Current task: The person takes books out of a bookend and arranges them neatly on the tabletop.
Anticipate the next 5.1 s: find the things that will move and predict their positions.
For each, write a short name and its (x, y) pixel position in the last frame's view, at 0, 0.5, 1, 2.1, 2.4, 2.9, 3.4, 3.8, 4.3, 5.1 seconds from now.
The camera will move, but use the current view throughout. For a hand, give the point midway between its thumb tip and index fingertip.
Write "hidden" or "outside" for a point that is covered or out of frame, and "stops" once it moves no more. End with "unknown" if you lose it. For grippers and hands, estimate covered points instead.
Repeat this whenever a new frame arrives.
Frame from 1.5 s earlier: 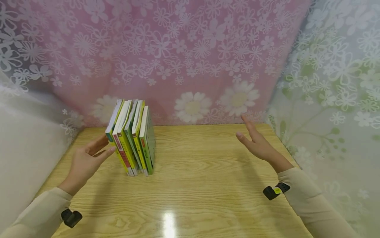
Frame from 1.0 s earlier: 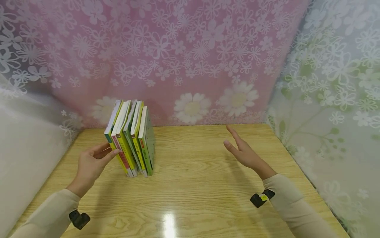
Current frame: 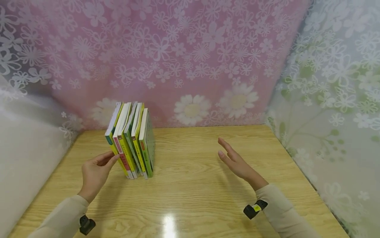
yellow book with horse cartoon: (117, 139) (117, 140) (116, 148) (115, 152) (112, 156) (108, 164) (99, 169) (93, 177) (97, 186) (112, 189)
left hand: (121, 153) (122, 154) (122, 165) (125, 162) (120, 167) (112, 175) (99, 183) (87, 189) (86, 197) (102, 199)

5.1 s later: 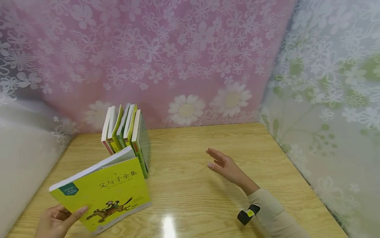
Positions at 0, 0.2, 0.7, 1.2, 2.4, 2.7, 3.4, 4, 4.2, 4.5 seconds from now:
yellow book with horse cartoon: (105, 192) (114, 189) (142, 181) (166, 174) (191, 166) (190, 166) (189, 167) (190, 158) stops
left hand: (95, 202) (102, 203) (130, 187) (143, 184) (170, 173) (179, 165) (173, 158) (146, 175) (136, 178) (119, 176)

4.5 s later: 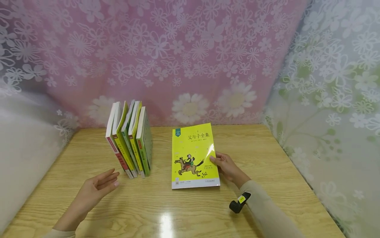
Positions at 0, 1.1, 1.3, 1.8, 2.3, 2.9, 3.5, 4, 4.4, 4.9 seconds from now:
red and white JINGDIAN book: (118, 139) (118, 139) (118, 139) (118, 139) (118, 139) (118, 139) (117, 140) (115, 140) (117, 143) (118, 147)
left hand: (122, 174) (124, 157) (124, 158) (126, 155) (126, 153) (125, 153) (124, 155) (123, 156) (125, 161) (126, 161)
right hand: (211, 154) (211, 161) (213, 162) (215, 164) (215, 163) (219, 154) (221, 153) (219, 155) stops

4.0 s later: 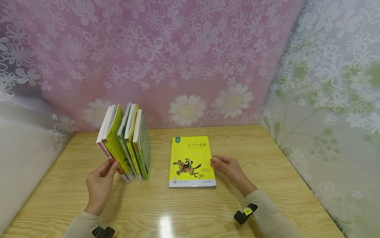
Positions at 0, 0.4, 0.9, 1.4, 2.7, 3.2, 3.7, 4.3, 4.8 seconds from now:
red and white JINGDIAN book: (111, 143) (113, 147) (113, 151) (110, 152) (103, 172) (101, 181) (100, 187) (109, 192) (131, 190)
left hand: (120, 160) (122, 165) (123, 165) (122, 162) (105, 186) (103, 194) (98, 201) (103, 204) (124, 203)
right hand: (217, 157) (217, 158) (217, 159) (218, 158) (216, 158) (216, 159) (214, 159) (211, 160) (203, 166)

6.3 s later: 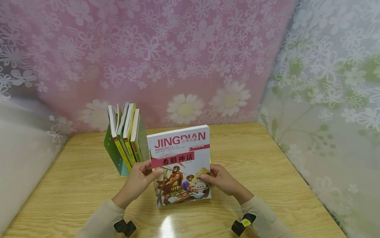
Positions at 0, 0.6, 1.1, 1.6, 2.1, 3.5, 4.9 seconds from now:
red and white JINGDIAN book: (181, 166) (182, 164) (186, 154) (189, 153) (190, 157) stops
left hand: (165, 173) (168, 159) (152, 165) (128, 166) (128, 161) (131, 156) (131, 152)
right hand: (202, 172) (202, 172) (205, 161) (206, 158) (206, 161) (210, 164) (217, 153)

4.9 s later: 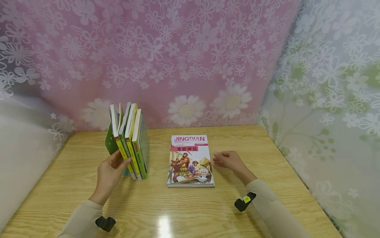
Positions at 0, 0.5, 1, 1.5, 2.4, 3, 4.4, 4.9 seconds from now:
yellow book with folk tale figures: (121, 141) (121, 141) (119, 147) (118, 150) (113, 156) (107, 169) (92, 182) (95, 187)
left hand: (131, 152) (131, 154) (128, 162) (129, 161) (124, 162) (115, 175) (95, 187) (91, 193)
right hand: (218, 155) (217, 154) (215, 155) (213, 156) (213, 157) (210, 159) (204, 163) (200, 164)

